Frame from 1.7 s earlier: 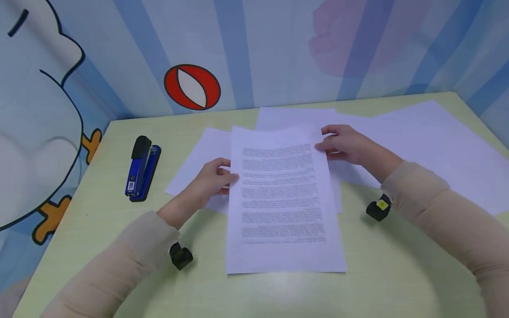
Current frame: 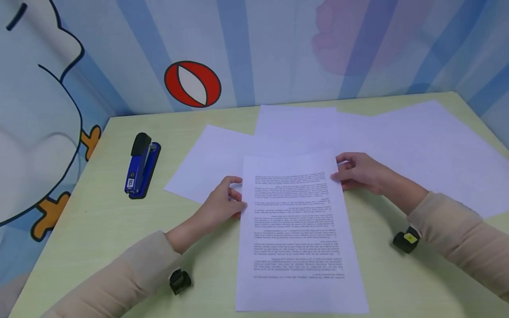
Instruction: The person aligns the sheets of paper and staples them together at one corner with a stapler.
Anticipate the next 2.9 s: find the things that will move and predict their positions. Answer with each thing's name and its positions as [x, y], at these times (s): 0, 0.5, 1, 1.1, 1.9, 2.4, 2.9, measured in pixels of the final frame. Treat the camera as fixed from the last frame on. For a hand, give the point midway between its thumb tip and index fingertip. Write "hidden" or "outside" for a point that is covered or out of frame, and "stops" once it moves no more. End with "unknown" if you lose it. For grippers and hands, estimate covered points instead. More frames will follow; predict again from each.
left hand: [245, 190] [245, 192] [245, 193] [244, 193] [208, 169] [189, 168] [189, 171]
right hand: [324, 171] [325, 171] [326, 172] [326, 171] [329, 157] [316, 147] [293, 142]

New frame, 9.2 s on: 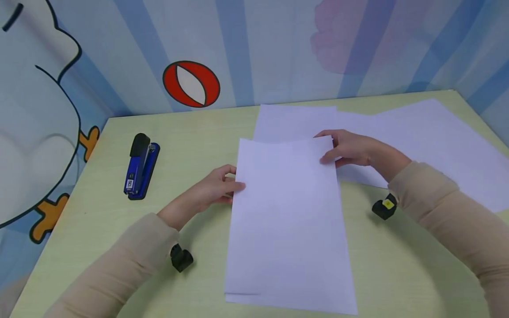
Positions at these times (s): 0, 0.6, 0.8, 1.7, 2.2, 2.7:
blank white sheet of paper: [289, 215] [290, 222] stops
left hand: [244, 180] [244, 188] [243, 189] [231, 163] [238, 143] [250, 134]
right hand: [310, 151] [314, 162] [314, 163] [325, 153] [337, 128] [334, 125]

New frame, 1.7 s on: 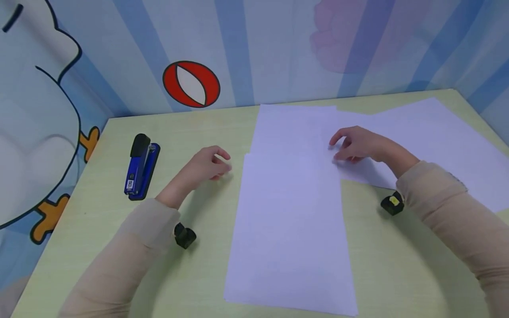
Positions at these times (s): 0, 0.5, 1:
left hand: [231, 163] [238, 143] [250, 134]
right hand: [325, 153] [337, 128] [334, 125]

